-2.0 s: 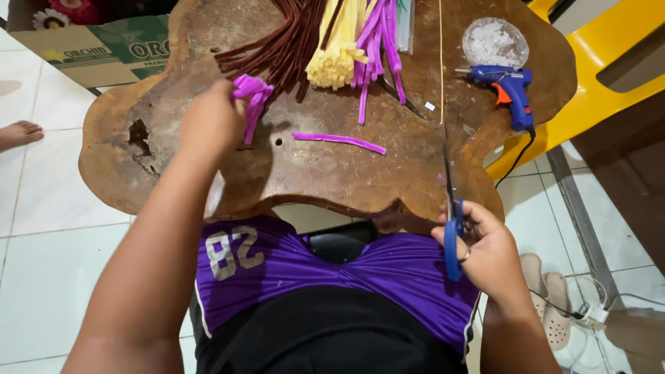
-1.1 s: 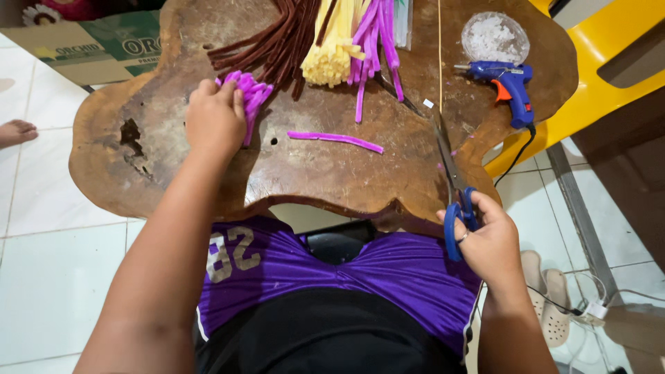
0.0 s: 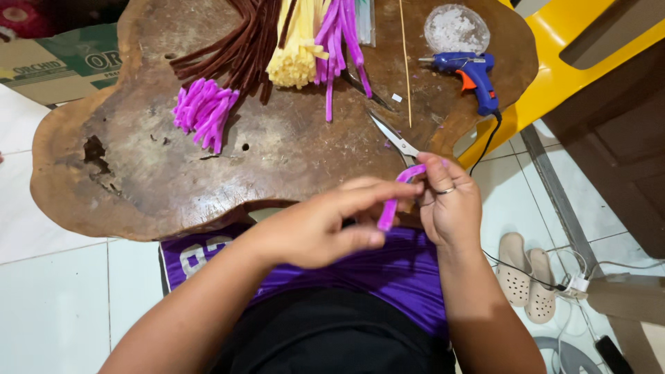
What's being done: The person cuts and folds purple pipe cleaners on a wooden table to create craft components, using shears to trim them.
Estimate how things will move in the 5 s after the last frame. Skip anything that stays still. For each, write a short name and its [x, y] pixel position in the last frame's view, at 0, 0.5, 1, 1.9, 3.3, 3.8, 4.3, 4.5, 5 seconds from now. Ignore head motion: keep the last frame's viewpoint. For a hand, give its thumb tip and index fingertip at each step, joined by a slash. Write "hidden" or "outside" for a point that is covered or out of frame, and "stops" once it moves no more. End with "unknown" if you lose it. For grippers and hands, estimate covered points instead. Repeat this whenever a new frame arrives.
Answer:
blue-handled scissors: [405, 148] [405, 148] [405, 148] [405, 148] [390, 221] [362, 227] [361, 232] [367, 229] [379, 221]
short purple pipe cleaner: [395, 193] [395, 190] [392, 200] [424, 174] [303, 141] [315, 148] [321, 149] [328, 151] [367, 194]
left hand: [382, 234]/[411, 191] [377, 204]/[389, 193] [375, 209]/[389, 198] [346, 196]/[355, 216] [311, 148]/[325, 142] [316, 160]/[331, 130] [318, 166]/[336, 137] [325, 169]/[344, 145] [350, 207]/[380, 178]
right hand: [432, 160]/[421, 155] [393, 193]/[386, 181] [391, 196]/[380, 188] [458, 179]/[440, 172] [411, 257]/[406, 197] [394, 308]/[367, 227] [370, 278]/[348, 260] [381, 279]/[352, 259] [396, 280]/[355, 227]

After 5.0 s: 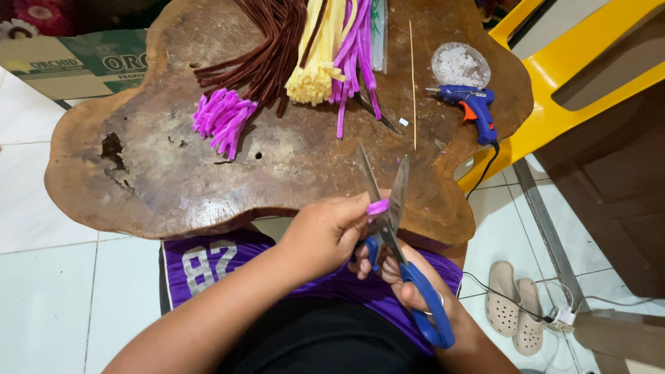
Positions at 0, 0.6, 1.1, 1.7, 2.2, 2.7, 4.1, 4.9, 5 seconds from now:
blue-handled scissors: [388, 234] [376, 232] [375, 229] [423, 194] [420, 192] [416, 164] stops
short purple pipe cleaner: [375, 209] [368, 204] [368, 210] [227, 103] hidden hidden hidden hidden hidden
purple pipe cleaner: [342, 107] [342, 107] [342, 107] [342, 107] [342, 107] [342, 107] [386, 230] [359, 188] [361, 190]
left hand: [360, 219]/[391, 193] [345, 223]/[365, 214] [356, 221]/[373, 208] [233, 122]/[226, 102] [247, 123]/[245, 101] [279, 109]/[282, 93] [385, 289]/[399, 288] [402, 241]/[403, 235] [404, 241]/[405, 231]
right hand: [404, 289]/[364, 238] [383, 279]/[356, 259] [382, 271]/[359, 258] [431, 226]/[445, 206] [427, 223]/[442, 202] [423, 201]/[438, 179] [391, 218]/[392, 210] [407, 234]/[401, 223] [405, 233]/[402, 219]

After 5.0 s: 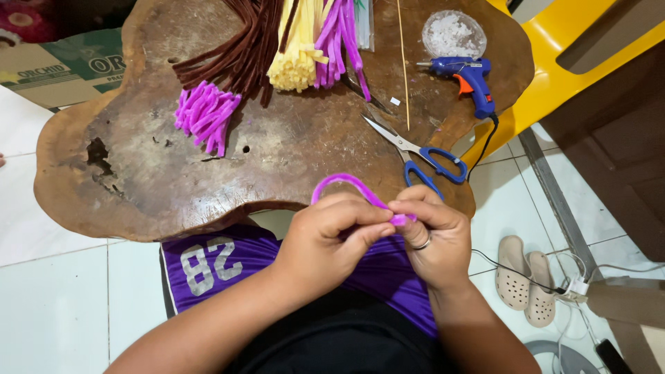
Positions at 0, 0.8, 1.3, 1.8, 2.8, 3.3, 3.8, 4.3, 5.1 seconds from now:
blue-handled scissors: [399, 148] [399, 148] [399, 148] [399, 148] [400, 202] [394, 199] [395, 197] [393, 193] [423, 151]
purple pipe cleaner: [345, 179] [395, 221] [414, 211] [386, 176] [319, 118] [350, 150] [379, 190] [374, 187] [342, 143]
left hand: [392, 230]/[393, 219] [378, 224]/[391, 235] [387, 234]/[379, 263] [388, 235]/[408, 241] [287, 155]/[312, 160] [312, 177]/[323, 159] [355, 228]/[371, 203] [347, 225]/[362, 203] [318, 171]/[326, 163]
right hand: [396, 220]/[392, 206] [390, 220]/[380, 213] [449, 178]/[434, 174] [388, 274]/[373, 271] [449, 286]/[385, 211] [457, 285]/[378, 210] [454, 303]/[380, 204] [454, 277]/[372, 213] [430, 188]/[442, 155]

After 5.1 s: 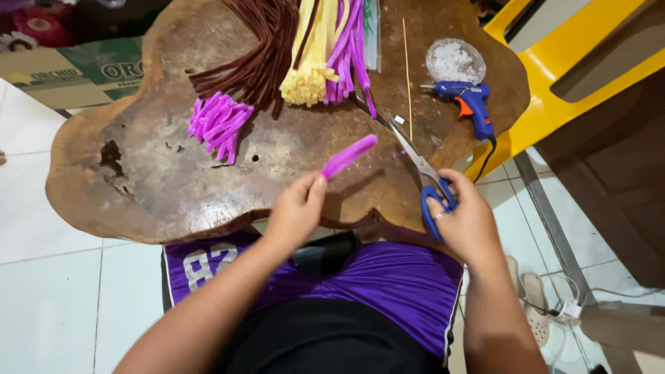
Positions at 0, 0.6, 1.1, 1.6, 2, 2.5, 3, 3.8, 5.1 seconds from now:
purple pipe cleaner: [347, 157] [354, 136] [369, 179] [357, 181] [346, 208] [380, 208] [381, 210] [391, 216] [393, 216]
left hand: [324, 182]/[330, 175] [328, 155]/[333, 142] [350, 198]/[352, 174] [352, 183]/[360, 176] [326, 180]/[339, 165] [374, 216]/[383, 200] [372, 222]/[382, 223] [381, 222]/[391, 227] [373, 221]/[379, 246]
right hand: [430, 203]/[442, 172] [410, 176]/[414, 164] [448, 172]/[426, 165] [431, 188]/[413, 173] [411, 186]/[395, 180] [401, 200]/[393, 190] [392, 211]/[387, 197] [395, 211]/[391, 196] [420, 196]/[409, 191]

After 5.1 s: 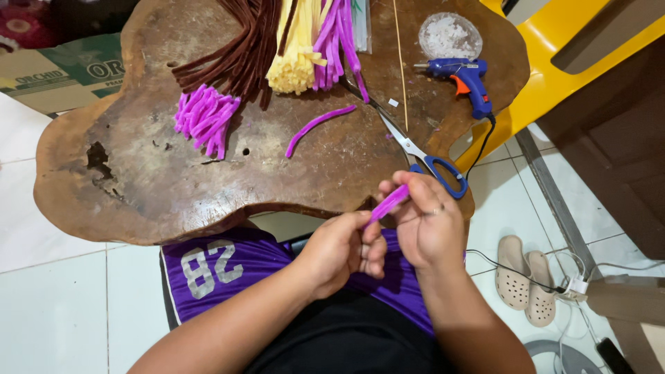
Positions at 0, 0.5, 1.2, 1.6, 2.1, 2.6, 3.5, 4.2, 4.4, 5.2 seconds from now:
blue-handled scissors: [409, 146] [409, 146] [377, 219] [349, 219] [362, 218] [355, 224] [350, 222] [359, 222] [378, 215] [426, 170]
purple pipe cleaner: [389, 204] [338, 197] [302, 155] [308, 152] [357, 196] [349, 197] [345, 194] [354, 206] [330, 178] [209, 99]
left hand: [369, 209]/[375, 235] [348, 194]/[369, 202] [310, 158]/[324, 140] [316, 164]/[331, 135] [340, 212]/[366, 181] [337, 209]/[356, 193] [331, 211]/[356, 185] [345, 217]/[364, 193] [326, 191]/[336, 162] [218, 112]/[215, 105]
right hand: [415, 181]/[405, 177] [409, 207]/[406, 199] [399, 269]/[386, 211] [385, 301]/[351, 223] [386, 300]/[348, 225] [366, 291]/[344, 236] [358, 288]/[338, 235] [369, 280]/[344, 232] [385, 281]/[357, 218] [424, 205]/[438, 163]

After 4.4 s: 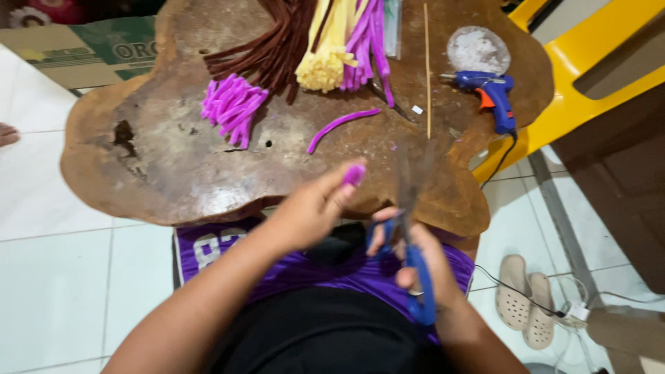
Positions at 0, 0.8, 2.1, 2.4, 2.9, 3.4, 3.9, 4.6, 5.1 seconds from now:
blue-handled scissors: [405, 216] [450, 177] [430, 162] [430, 162] [430, 162] [430, 162] [430, 162] [430, 160] [424, 167]
purple pipe cleaner: [353, 177] [237, 89] hidden hidden hidden hidden hidden hidden hidden
short purple pipe cleaner: [339, 122] [339, 122] [409, 222] [414, 186] [414, 198] [400, 228] [437, 188] [356, 162] [357, 151]
left hand: [348, 189]/[360, 161] [245, 102]/[243, 95] [404, 223]/[440, 203] [401, 199]/[417, 168] [398, 210]/[410, 198] [405, 210]/[407, 235] [393, 213]/[413, 242] [362, 165]/[377, 172] [367, 156]/[379, 152]
right hand: [405, 283]/[378, 218] [443, 213]/[461, 172] [444, 170]/[424, 175] [430, 187]/[416, 175] [411, 196]/[405, 179] [415, 194]/[394, 193] [466, 182]/[442, 174] [447, 195]/[451, 163] [411, 214]/[446, 154]

